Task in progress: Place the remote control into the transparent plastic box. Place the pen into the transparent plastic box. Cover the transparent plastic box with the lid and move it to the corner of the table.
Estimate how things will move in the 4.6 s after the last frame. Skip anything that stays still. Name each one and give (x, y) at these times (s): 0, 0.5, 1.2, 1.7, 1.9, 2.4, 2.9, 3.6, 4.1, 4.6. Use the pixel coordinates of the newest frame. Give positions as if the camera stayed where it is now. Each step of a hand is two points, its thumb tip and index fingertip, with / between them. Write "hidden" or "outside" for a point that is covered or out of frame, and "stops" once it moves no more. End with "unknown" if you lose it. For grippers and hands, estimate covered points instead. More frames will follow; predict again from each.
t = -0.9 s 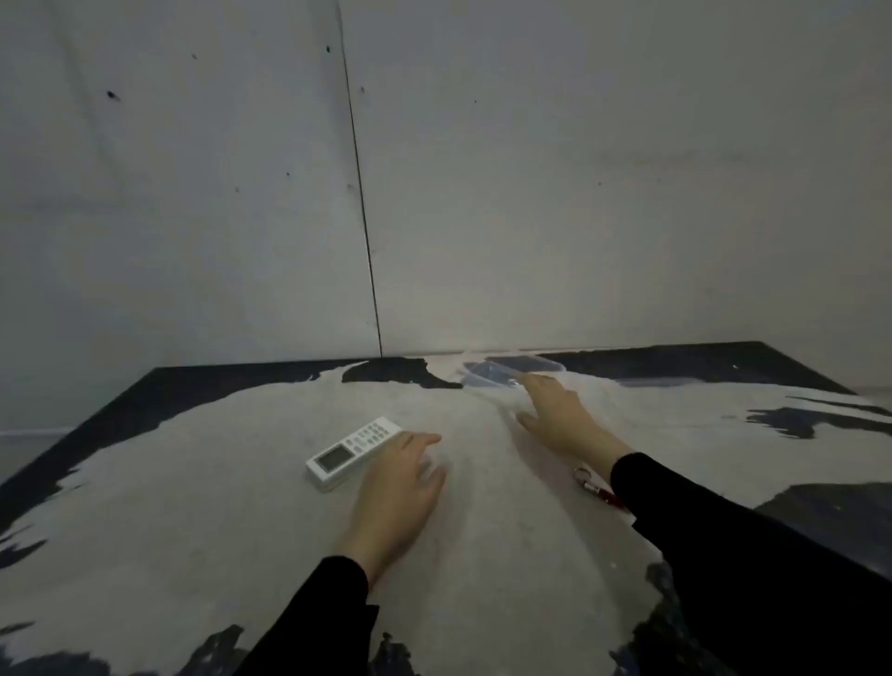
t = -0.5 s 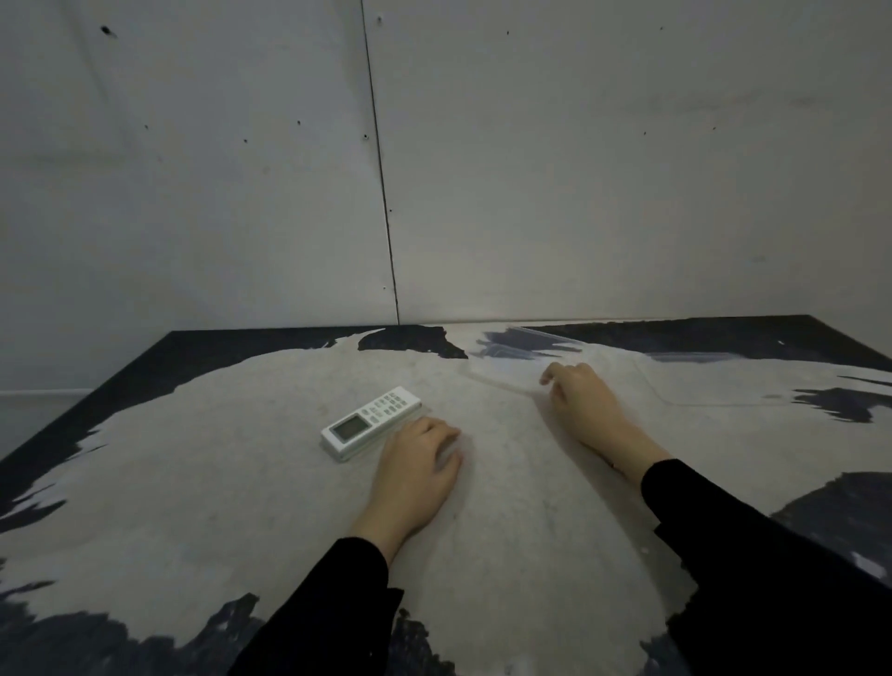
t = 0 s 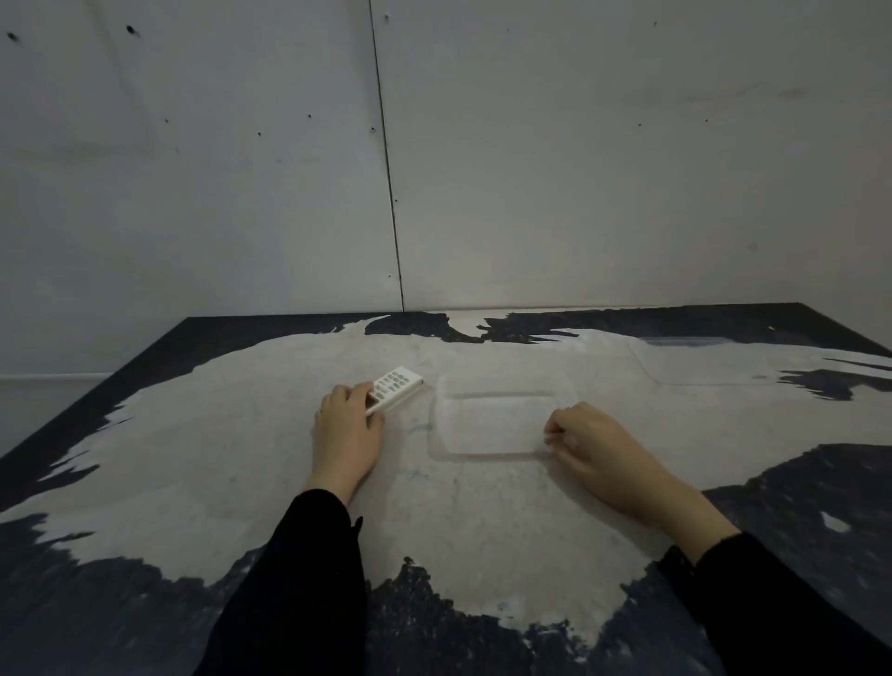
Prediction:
white remote control: (382, 393) (493, 400) stops
small red pen with key ring: hidden hidden (624, 406) (518, 413) (513, 432) (526, 447) stops
transparent plastic lid: (701, 361) (701, 361) (701, 361) (701, 361) (701, 361) (701, 361) (581, 286) (508, 405) (508, 406) (504, 412)
left hand: (377, 410)/(366, 385) (479, 407)/(487, 375) (508, 396)/(509, 362) (479, 418)/(485, 416) (480, 419)/(481, 420) (476, 382)/(484, 372) (464, 357)/(463, 338) (433, 389)/(448, 371) (436, 400)/(449, 386) (479, 387)/(466, 359)
right hand: (553, 444)/(551, 448) (552, 444)/(544, 444) (610, 405)/(615, 407) (529, 411)/(523, 405) (527, 427)/(524, 429) (643, 381)/(663, 373) (657, 283)/(647, 292) (575, 393)/(575, 379) (572, 406)/(575, 387) (530, 406)/(541, 374)

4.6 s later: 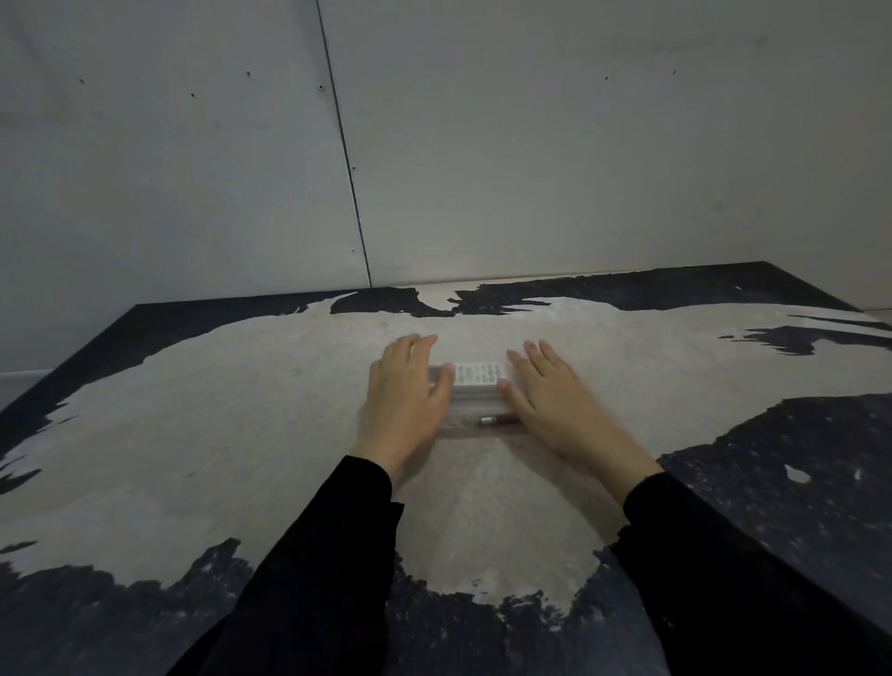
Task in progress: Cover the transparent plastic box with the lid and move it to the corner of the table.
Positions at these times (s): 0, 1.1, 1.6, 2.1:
white remote control: (464, 379) (464, 379) (472, 379) (531, 348)
transparent plastic box: (475, 403) (475, 403) (481, 402) (536, 368)
small red pen with key ring: (498, 420) (498, 420) (498, 419) (543, 385)
transparent plastic lid: (475, 386) (477, 383) (481, 383) (535, 353)
left hand: (448, 362)/(433, 334) (474, 371)/(458, 341) (460, 386)/(458, 381) (515, 380)/(515, 375)
right hand: (501, 379)/(512, 345) (501, 363)/(497, 340) (505, 360)/(502, 366) (569, 378)/(575, 369)

